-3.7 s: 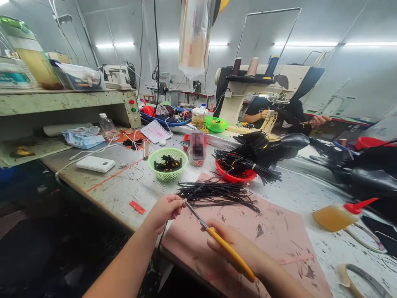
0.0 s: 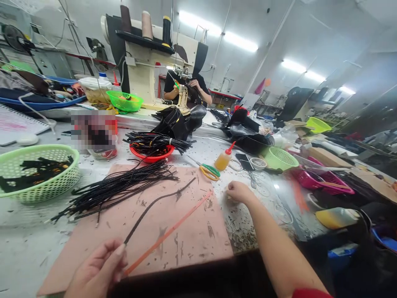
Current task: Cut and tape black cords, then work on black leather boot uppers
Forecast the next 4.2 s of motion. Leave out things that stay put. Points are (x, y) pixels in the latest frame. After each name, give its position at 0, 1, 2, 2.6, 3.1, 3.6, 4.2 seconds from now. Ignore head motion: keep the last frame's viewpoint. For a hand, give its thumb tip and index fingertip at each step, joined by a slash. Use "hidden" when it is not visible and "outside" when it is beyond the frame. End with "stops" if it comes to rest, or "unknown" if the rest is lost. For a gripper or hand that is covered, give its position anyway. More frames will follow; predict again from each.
roll of beige tape: hidden (190, 235) (181, 242) (171, 251) (171, 251) (176, 252) (177, 257)
long black cord: (140, 220) (126, 229) (143, 235) (144, 238) (149, 237) (154, 244) (156, 240)
left hand: (133, 244)/(124, 245) (129, 239)/(125, 236) (142, 240)/(139, 245) (144, 242)/(143, 247) (146, 245)/(147, 248) (149, 251)/(151, 254) (151, 258)/(152, 259)
right hand: (223, 182)/(230, 187) (170, 226)/(162, 224) (169, 240)/(159, 238) (149, 246)/(161, 237) (146, 246)/(154, 236) (152, 254)/(147, 251) (153, 253)/(151, 255)

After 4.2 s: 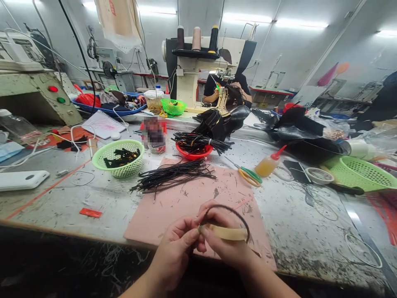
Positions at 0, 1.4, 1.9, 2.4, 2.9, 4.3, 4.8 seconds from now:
yellow and green handled scissors: (247, 174) (247, 174) (247, 174) (233, 182) (164, 216) (207, 239) (260, 191)
roll of beige tape: (227, 233) (250, 193) (273, 210) stops
long black cord: (203, 218) (182, 205) (127, 215) (117, 223) (117, 225) (192, 241) (201, 225)
left hand: (202, 228)/(201, 231) (185, 205)/(178, 214) (145, 194)/(140, 200) (137, 196)/(134, 201) (138, 195)/(135, 200) (195, 245)/(192, 251) unknown
right hand: (201, 227)/(199, 227) (232, 192)/(226, 191) unknown

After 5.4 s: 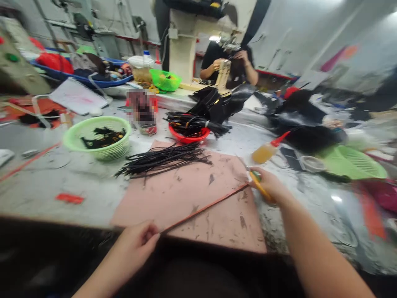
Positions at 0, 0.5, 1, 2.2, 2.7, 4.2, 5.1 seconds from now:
yellow and green handled scissors: (256, 182) (255, 182) (259, 171) (251, 164) stops
roll of beige tape: (268, 199) (268, 199) (268, 199) (225, 218) (221, 229) (225, 233) (231, 238)
long black cord: (202, 210) (203, 214) (201, 204) (209, 208) (200, 209) (194, 213) (205, 222)
left hand: (159, 237)/(155, 245) (157, 242)/(157, 250) (160, 231)/(156, 238) (202, 223)/(196, 230) (195, 228)/(195, 231) (194, 223)/(190, 227) (196, 234)/(185, 235)
right hand: (249, 184)/(245, 172) (249, 185)/(247, 175) (249, 172)/(249, 162) (214, 215)/(215, 216) (199, 222)/(201, 225) (195, 225)/(202, 217) (196, 235)/(190, 230)

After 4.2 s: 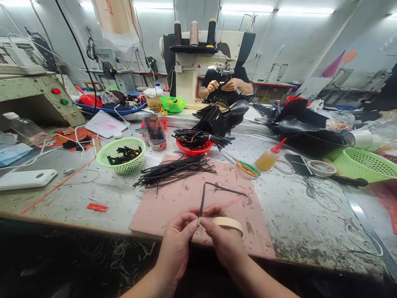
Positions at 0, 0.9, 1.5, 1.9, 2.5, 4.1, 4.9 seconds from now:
yellow and green handled scissors: (244, 167) (244, 167) (244, 167) (244, 167) (244, 167) (235, 176) (148, 205)
roll of beige tape: (226, 225) (229, 226) (235, 230) (236, 229) (241, 234) hidden (267, 211)
long black cord: (201, 211) (209, 216) (217, 239) (218, 229) (219, 229) (123, 217) (127, 212)
left hand: (201, 219)/(199, 223) (201, 224)/(194, 227) (207, 233)/(206, 247) (209, 229)/(207, 242) (208, 239)/(210, 248) (140, 187)/(141, 192) (135, 187)/(137, 192)
right hand: (202, 221)/(208, 215) (202, 226)/(197, 223) (207, 234)/(199, 236) (206, 228)/(201, 233) (210, 235)/(208, 238) (226, 176)/(227, 165) (151, 210)/(156, 211)

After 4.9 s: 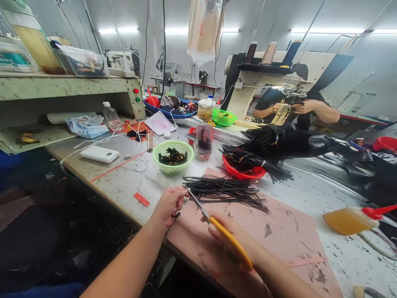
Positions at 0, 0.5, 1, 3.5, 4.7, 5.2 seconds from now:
yellow and green handled scissors: (218, 227) (215, 229) (230, 256) (349, 254) (331, 215) (331, 215)
roll of beige tape: (372, 293) (372, 293) (372, 293) (372, 293) (372, 293) outside
long black cord: (176, 214) (175, 216) (184, 243) (260, 262) (243, 241) (288, 261)
left hand: (188, 191)/(188, 196) (186, 191)/(186, 195) (196, 213)/(191, 210) (213, 273)/(215, 281) (239, 257)/(224, 248) (289, 274)/(277, 278)
right hand: (207, 226)/(202, 225) (204, 227)/(200, 229) (200, 232)/(207, 207) (331, 252)/(327, 233) (329, 226)/(342, 231) outside

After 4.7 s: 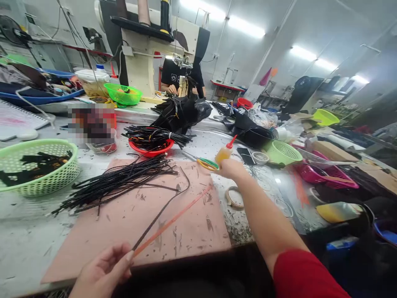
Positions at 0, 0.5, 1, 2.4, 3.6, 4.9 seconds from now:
roll of beige tape: (234, 198) (215, 219) (206, 248) (205, 248) (214, 253) hidden
long black cord: (149, 228) (171, 224) (176, 234) (180, 235) (188, 250) (63, 259)
left hand: (139, 250)/(131, 249) (169, 236)/(165, 244) (178, 250)/(172, 258) (177, 251)/(170, 260) (187, 270)/(185, 274) (93, 206)/(90, 211)
right hand: (213, 172)/(219, 172) (210, 222)/(215, 223) (183, 249)/(180, 253) (178, 251)/(171, 241) (188, 262)/(182, 276) (233, 183)/(238, 192)

